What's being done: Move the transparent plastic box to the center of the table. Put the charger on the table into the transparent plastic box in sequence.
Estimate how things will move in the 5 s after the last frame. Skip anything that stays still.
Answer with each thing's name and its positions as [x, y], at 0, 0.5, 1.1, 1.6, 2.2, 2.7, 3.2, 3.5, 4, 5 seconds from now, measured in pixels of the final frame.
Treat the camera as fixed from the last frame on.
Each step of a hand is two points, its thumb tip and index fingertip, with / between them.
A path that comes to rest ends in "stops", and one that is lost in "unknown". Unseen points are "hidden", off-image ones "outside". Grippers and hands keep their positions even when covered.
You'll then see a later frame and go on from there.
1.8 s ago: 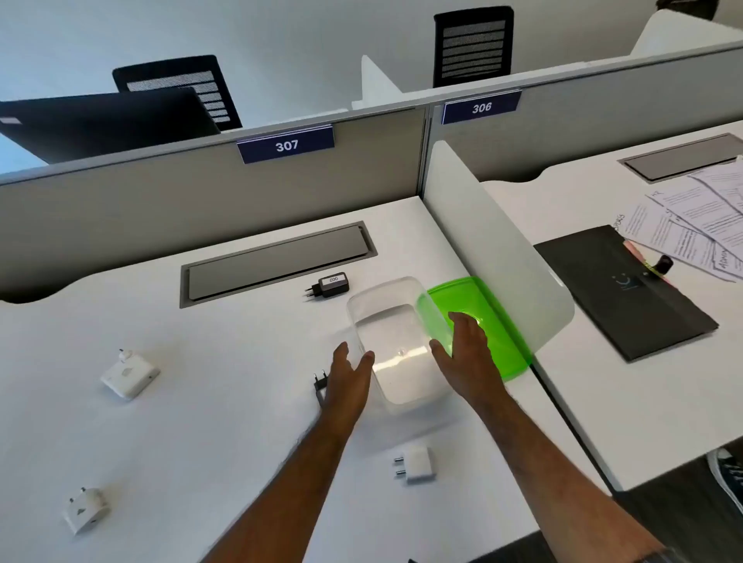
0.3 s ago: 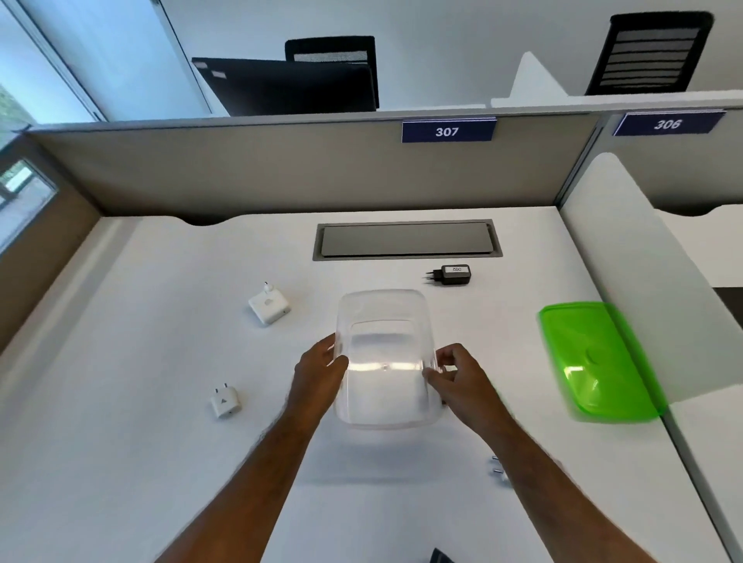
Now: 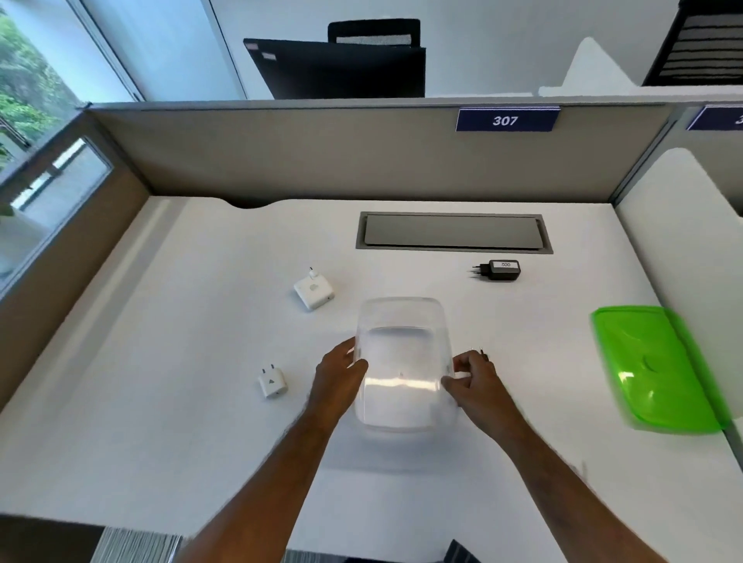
transparent plastic box: [404, 363] [393, 370] stops
large white Apple charger: [313, 290] [313, 290] [313, 290] [313, 290] [308, 288] [307, 286] [317, 284] [346, 296] [389, 340] [380, 345]
left hand: [364, 365]/[364, 340] [358, 371]/[351, 344] [293, 339]/[287, 321] [246, 346]/[228, 326] [242, 347]/[224, 328] [243, 348]/[225, 330] [243, 346]/[225, 326] [263, 337]/[249, 318] [335, 340]/[327, 325] [344, 349]/[330, 331]
right hand: [446, 381]/[453, 372] [432, 390]/[441, 379] [396, 326]/[404, 308] [320, 297]/[337, 276] [294, 302]/[318, 274] [299, 300]/[315, 267] [312, 305]/[317, 272] [347, 323]/[348, 282] [389, 368]/[389, 324] [395, 355]/[376, 324]

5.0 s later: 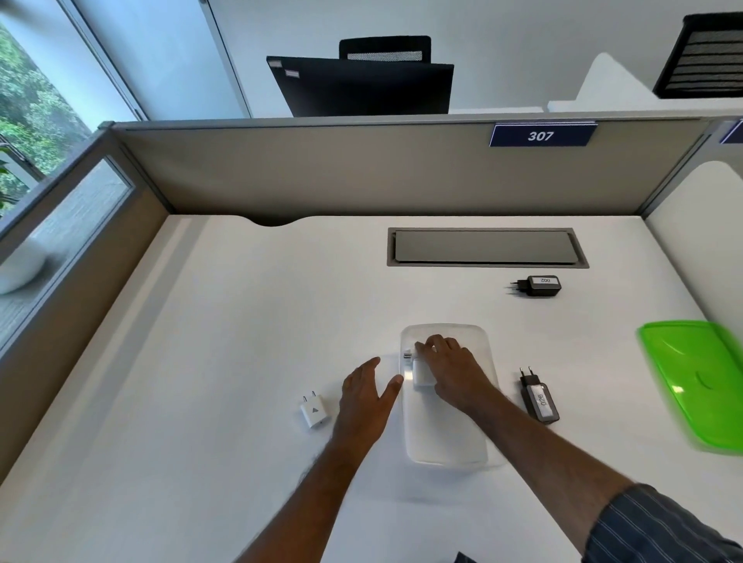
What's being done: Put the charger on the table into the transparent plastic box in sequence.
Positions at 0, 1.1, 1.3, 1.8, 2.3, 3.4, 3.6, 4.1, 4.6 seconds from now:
small white charger with logo: [313, 410] [313, 410] [315, 410] [316, 409] [324, 390] [461, 366] stops
left hand: [396, 375]/[375, 355] [278, 435]/[256, 409] [277, 437]/[256, 414] [279, 441]/[257, 415] [279, 441]/[259, 418] [360, 403]/[340, 375] stops
right hand: [445, 379]/[422, 346] [325, 420]/[321, 391] [317, 427]/[309, 395] [323, 424]/[309, 399] [328, 407]/[321, 377] [487, 369]/[476, 366] [484, 367]/[471, 365] [474, 365]/[467, 361] [531, 395]/[528, 369]

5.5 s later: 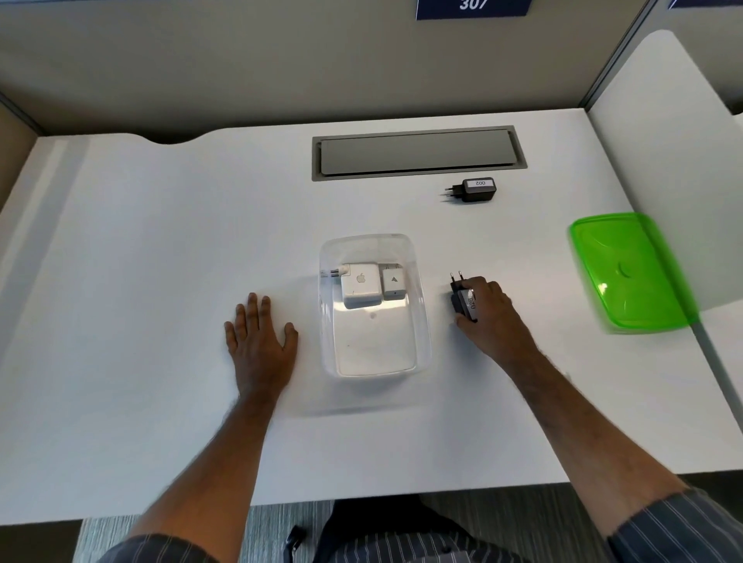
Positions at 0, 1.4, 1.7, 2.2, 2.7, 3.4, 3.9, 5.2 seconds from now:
black charger labeled 026: [466, 302] [347, 331] [344, 337] stops
plain white charger: [547, 384] [547, 384] [547, 384] [547, 384] [547, 384] [547, 383] [474, 303] [369, 316]
right hand: [459, 317]/[464, 288] [335, 357]/[347, 316] [347, 353]/[350, 320] [420, 305]/[428, 293] [500, 371]/[508, 345] [541, 399]/[536, 368] [464, 324]/[465, 289] [392, 323]/[372, 309]

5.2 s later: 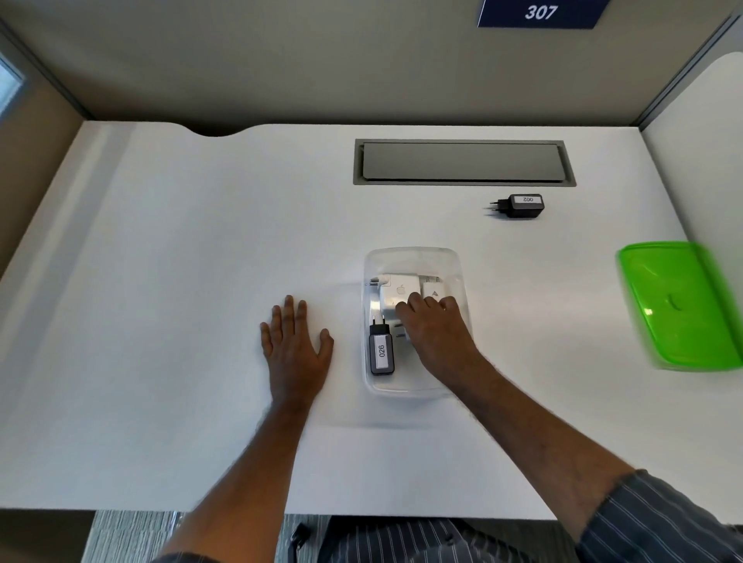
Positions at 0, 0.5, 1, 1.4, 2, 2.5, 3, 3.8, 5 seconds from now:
black charger labeled 002: [521, 205] [521, 205] [521, 205] [518, 205] [517, 213] [516, 229] [466, 276] [423, 360] [437, 357]
right hand: [433, 339]/[413, 323] [435, 285]/[439, 267] [503, 243]/[517, 217] [523, 223]/[521, 193] [530, 215]/[521, 202] [520, 237]/[520, 218] [466, 296]/[463, 264] [444, 355]/[428, 346] [500, 327]/[510, 311]

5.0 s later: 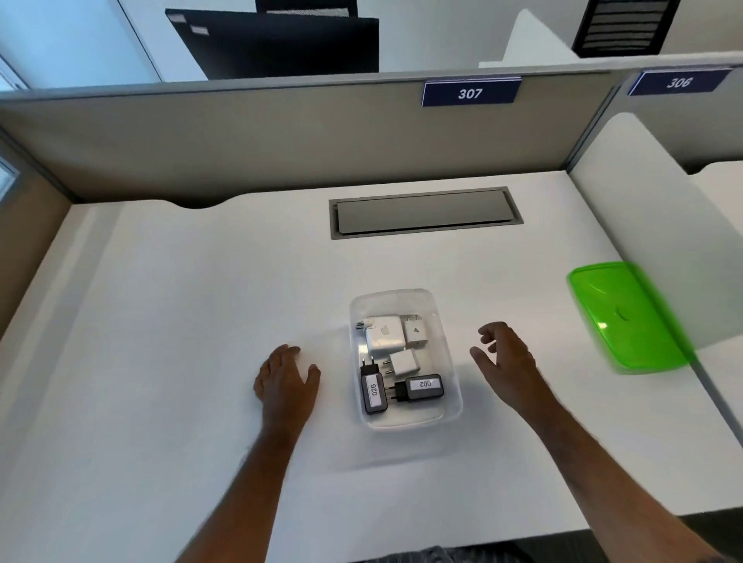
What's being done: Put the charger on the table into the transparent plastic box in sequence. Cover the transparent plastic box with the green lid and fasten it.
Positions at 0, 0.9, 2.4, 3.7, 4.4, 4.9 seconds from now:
green plastic lid: [628, 316] [628, 316] [621, 320] [550, 300] [426, 347] [402, 359]
left hand: [311, 368]/[298, 352] [485, 313]/[477, 293] [625, 321]/[608, 310] [495, 300]/[502, 286] [360, 350]/[373, 329] [347, 345]/[348, 330]
right hand: [476, 353]/[483, 338] [609, 347]/[621, 323] [655, 346]/[670, 329] [643, 289]/[595, 299] [475, 356]/[473, 329] [444, 362]/[442, 329]

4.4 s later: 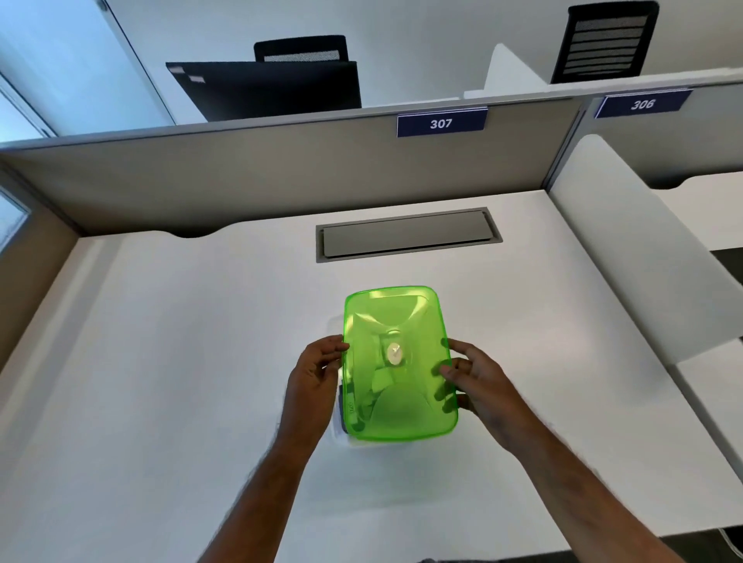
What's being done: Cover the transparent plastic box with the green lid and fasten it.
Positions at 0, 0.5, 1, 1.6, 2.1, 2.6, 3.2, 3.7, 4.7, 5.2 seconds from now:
green plastic lid: [397, 363] [371, 376] [377, 374] [377, 373] [376, 375] stops
left hand: [331, 367]/[341, 347] [321, 363]/[320, 348] [329, 326]/[329, 314] [326, 329]/[327, 317] [333, 329]/[329, 317] [337, 331]/[329, 318] [339, 347]/[325, 321] [346, 407]/[326, 370] [347, 434]/[328, 449] [347, 432]/[329, 450]
right hand: [439, 371]/[438, 345] [412, 378]/[410, 345] [418, 372]/[413, 346] [416, 365]/[415, 352] [404, 330]/[409, 321] [394, 309]/[392, 311] [360, 331]/[365, 308] [356, 339]/[366, 308] [361, 338]/[368, 310] [382, 331]/[388, 311]

